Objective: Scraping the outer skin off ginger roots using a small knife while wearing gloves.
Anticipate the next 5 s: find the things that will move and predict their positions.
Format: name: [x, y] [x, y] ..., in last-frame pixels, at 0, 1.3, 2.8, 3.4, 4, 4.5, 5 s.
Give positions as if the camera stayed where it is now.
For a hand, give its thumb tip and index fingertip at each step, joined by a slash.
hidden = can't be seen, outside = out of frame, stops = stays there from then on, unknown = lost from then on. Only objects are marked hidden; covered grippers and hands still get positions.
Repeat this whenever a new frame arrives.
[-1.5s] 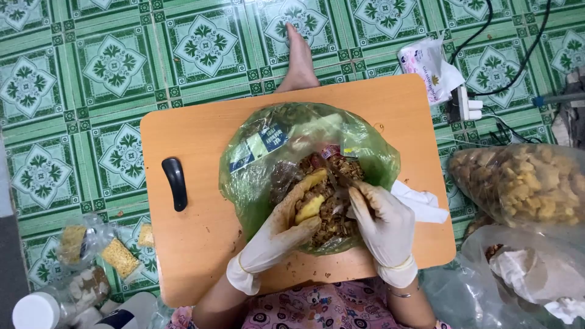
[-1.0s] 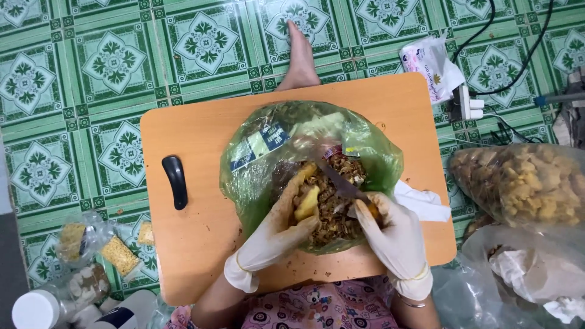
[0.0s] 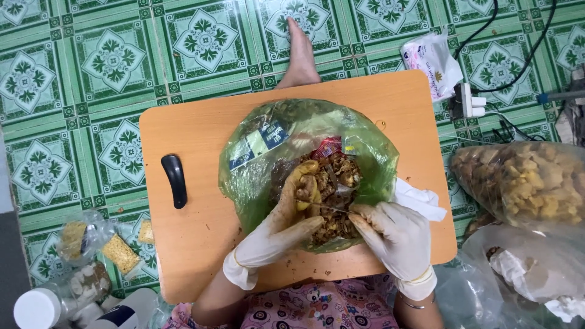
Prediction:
left hand: [319, 226]/[314, 163] [324, 220]/[315, 175] [330, 221]/[337, 192] [327, 226]/[331, 183] [332, 224]/[323, 180] [327, 218]/[318, 175] [327, 212]/[310, 166]
right hand: [353, 217]/[360, 213] [351, 213]/[356, 204] [349, 213]/[353, 202] [353, 213]/[352, 199] [351, 216]/[353, 200] [344, 218]/[342, 209] [350, 208]/[349, 196]

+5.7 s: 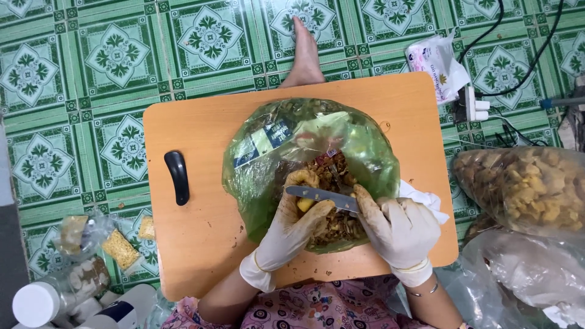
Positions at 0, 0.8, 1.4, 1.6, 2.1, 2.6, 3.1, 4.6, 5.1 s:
small knife with orange handle: [333, 198] [333, 207] [334, 208] [338, 202] [349, 207] [326, 216] [355, 187] [354, 214] [337, 218]
piece of ginger root: [305, 198] [310, 197] [305, 199] [304, 202] [317, 205] [308, 202] [310, 200] [312, 197] [319, 207]
left hand: [326, 209]/[318, 183] [330, 217]/[331, 191] [327, 219]/[326, 194] [329, 216]/[333, 182] [329, 217]/[327, 205] [319, 223]/[325, 178] [316, 223]/[314, 174] [321, 215]/[332, 181] [333, 224]/[343, 189]
right hand: [368, 192]/[360, 184] [359, 209]/[358, 194] [362, 205]/[359, 192] [359, 205]/[363, 188] [335, 211]/[335, 191] [341, 194]/[344, 191] [352, 194]/[355, 183] [370, 229]/[366, 214] [345, 223]/[353, 226]

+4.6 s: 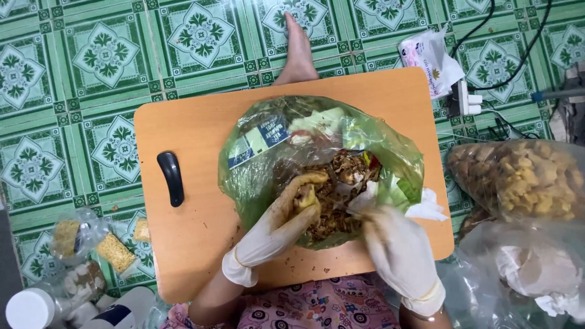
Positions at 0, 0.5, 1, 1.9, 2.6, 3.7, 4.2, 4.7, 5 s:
small knife with orange handle: [349, 213] [333, 217] [333, 215] [330, 213] [337, 222] [338, 212] [333, 209] [324, 213] [327, 221]
piece of ginger root: [306, 197] [314, 207] [322, 208] [314, 216] [318, 219] [318, 214] [320, 203] [321, 213] [324, 209]
left hand: [317, 215]/[326, 181] [329, 224]/[338, 188] [344, 228]/[350, 190] [339, 226]/[343, 208] [343, 236]/[348, 204] [344, 228]/[345, 199] [332, 220]/[340, 183] [338, 238]/[338, 194] [341, 236]/[344, 200]
right hand: [366, 227]/[362, 213] [341, 222]/[349, 225] [347, 223]/[353, 226] [344, 223]/[349, 216] [346, 229]/[350, 224] [344, 217]/[345, 213] [342, 221]/[346, 219] [343, 229]/[349, 231] [346, 236]/[352, 241]

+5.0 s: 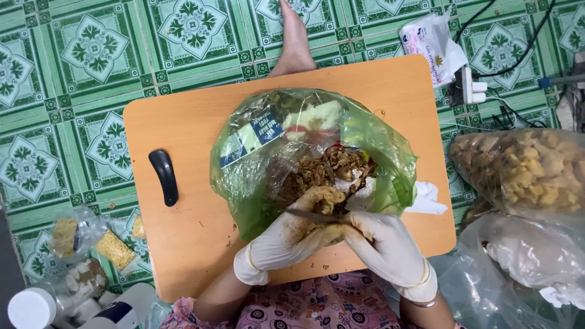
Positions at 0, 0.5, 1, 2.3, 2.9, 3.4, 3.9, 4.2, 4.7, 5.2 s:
small knife with orange handle: [325, 219] [323, 206] [321, 211] [337, 200] [349, 211] [354, 207] [343, 214] [353, 208] stops
piece of ginger root: [323, 207] [318, 199] [318, 202] [307, 212] [309, 194] [313, 193] [313, 195] [304, 195] stops
left hand: [340, 235]/[343, 198] [333, 222]/[329, 184] [329, 224]/[333, 190] [329, 226]/[333, 197] [323, 224]/[324, 176] [318, 214]/[321, 168] [322, 219]/[320, 170] [324, 225]/[314, 176] [326, 224]/[319, 171] [321, 222]/[318, 179]
right hand: [345, 234]/[351, 239] [349, 212]/[348, 198] [342, 217]/[342, 204] [360, 201]/[360, 194] [363, 216]/[373, 201] [368, 217]/[372, 208] [346, 224]/[361, 201] [356, 220]/[386, 220] [355, 220]/[375, 213] [353, 222]/[366, 202]

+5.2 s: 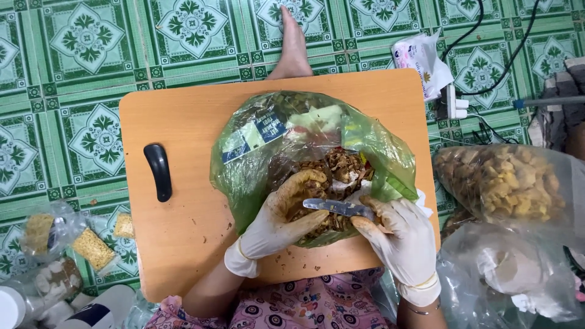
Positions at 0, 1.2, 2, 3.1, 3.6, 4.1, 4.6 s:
small knife with orange handle: [348, 208] [347, 210] [340, 226] [343, 215] [342, 223] [321, 223] [322, 221]
piece of ginger root: [304, 197] [310, 199] [307, 211] [315, 213] [307, 195] [305, 194] [304, 201]
left hand: [321, 221]/[321, 179] [321, 217]/[317, 183] [331, 235]/[320, 201] [327, 245]/[341, 181] [316, 239]/[323, 162] [319, 237]/[322, 178] [315, 232]/[322, 186]
right hand: [352, 223]/[365, 205] [350, 222]/[365, 199] [344, 237]/[359, 229] [345, 237]/[361, 228] [350, 246]/[355, 240] [336, 239]/[345, 234] [337, 239]/[346, 236]

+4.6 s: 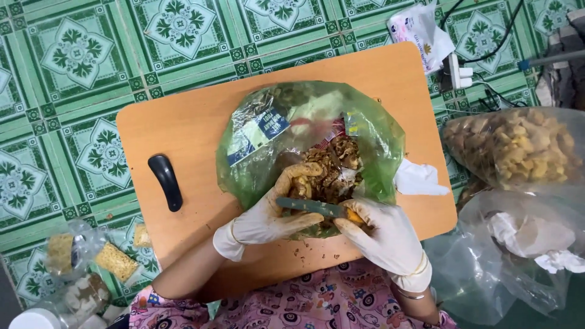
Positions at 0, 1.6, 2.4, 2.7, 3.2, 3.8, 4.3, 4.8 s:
small knife with orange handle: [322, 208] [330, 198] [328, 186] [328, 189] [325, 186] [326, 194] stops
piece of ginger root: [301, 190] [298, 187] [295, 173] [299, 174] [294, 178] [300, 182] [297, 186] [300, 182]
left hand: [316, 220]/[317, 173] [316, 214]/[311, 187] [308, 212]/[308, 189] [314, 204]/[315, 178] [306, 196]/[310, 187] [311, 208]/[313, 191] [311, 207]/[317, 178] [308, 208]/[312, 188]
right hand: [339, 225]/[348, 220] [349, 209]/[352, 197] [347, 197]/[355, 180] [346, 199]/[351, 186] [343, 197]/[351, 181] [346, 204]/[350, 186] stops

